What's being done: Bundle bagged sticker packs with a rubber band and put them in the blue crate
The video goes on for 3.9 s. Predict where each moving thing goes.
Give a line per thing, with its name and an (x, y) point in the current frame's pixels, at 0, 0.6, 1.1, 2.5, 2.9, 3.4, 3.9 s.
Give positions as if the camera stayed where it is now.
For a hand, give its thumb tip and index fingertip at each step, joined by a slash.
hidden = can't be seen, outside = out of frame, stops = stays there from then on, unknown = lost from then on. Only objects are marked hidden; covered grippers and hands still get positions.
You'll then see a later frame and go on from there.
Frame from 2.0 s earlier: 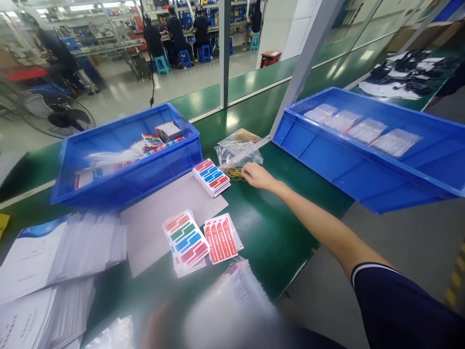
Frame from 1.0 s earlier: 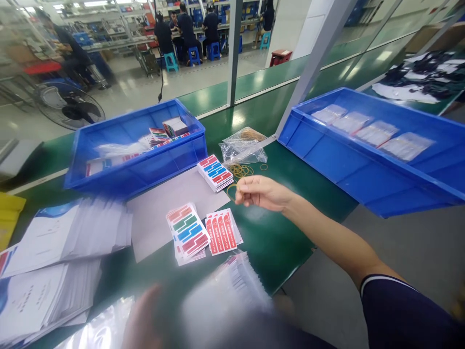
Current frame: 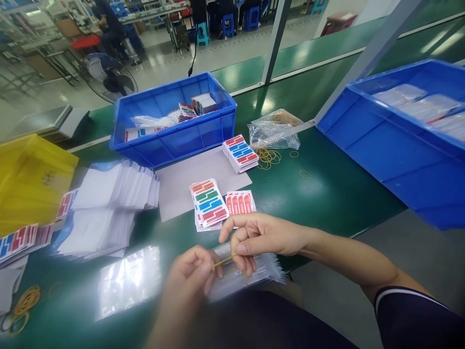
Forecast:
yellow rubber band: (222, 262) (238, 250) hidden hidden hidden hidden hidden
yellow rubber band: hidden hidden hidden (219, 240) (215, 243) (212, 240) (229, 280)
left hand: (209, 260)/(212, 273) (197, 266)/(197, 284) (190, 252)/(185, 264) (226, 248)/(226, 241) (198, 239)/(201, 245) (201, 244)/(204, 253) (179, 289)/(180, 295)
right hand: (235, 249)/(224, 244) (238, 254)/(233, 244) (263, 167)/(263, 166) (224, 243)/(221, 236) (225, 227)/(223, 222) (224, 253)/(222, 249) (272, 251)/(306, 260)

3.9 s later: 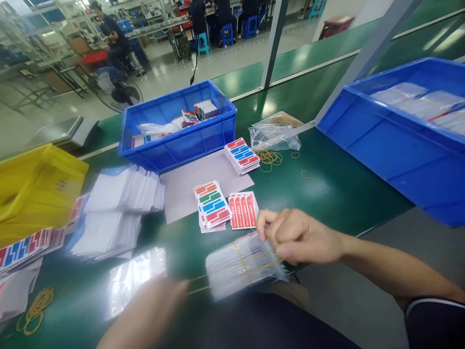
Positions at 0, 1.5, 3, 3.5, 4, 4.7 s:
stack of bagged sticker packs: (243, 266) hidden (213, 259) (212, 263) (214, 259) (211, 250)
yellow rubber band: (232, 275) hidden (207, 249) (214, 260) (214, 257) (215, 255)
right hand: (271, 245)/(305, 254) (304, 220)/(283, 217) (228, 324)/(237, 210) (244, 305)/(233, 227) (244, 296)/(226, 235) (233, 285)/(223, 273)

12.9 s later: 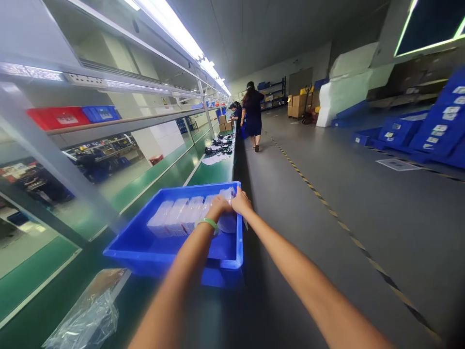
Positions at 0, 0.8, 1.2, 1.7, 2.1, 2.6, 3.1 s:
left hand: (233, 208)/(229, 199) (238, 212)/(235, 199) (234, 230)/(236, 211) (221, 243)/(238, 236) (225, 231)/(229, 211) (235, 233)/(229, 207) (232, 240)/(238, 210)

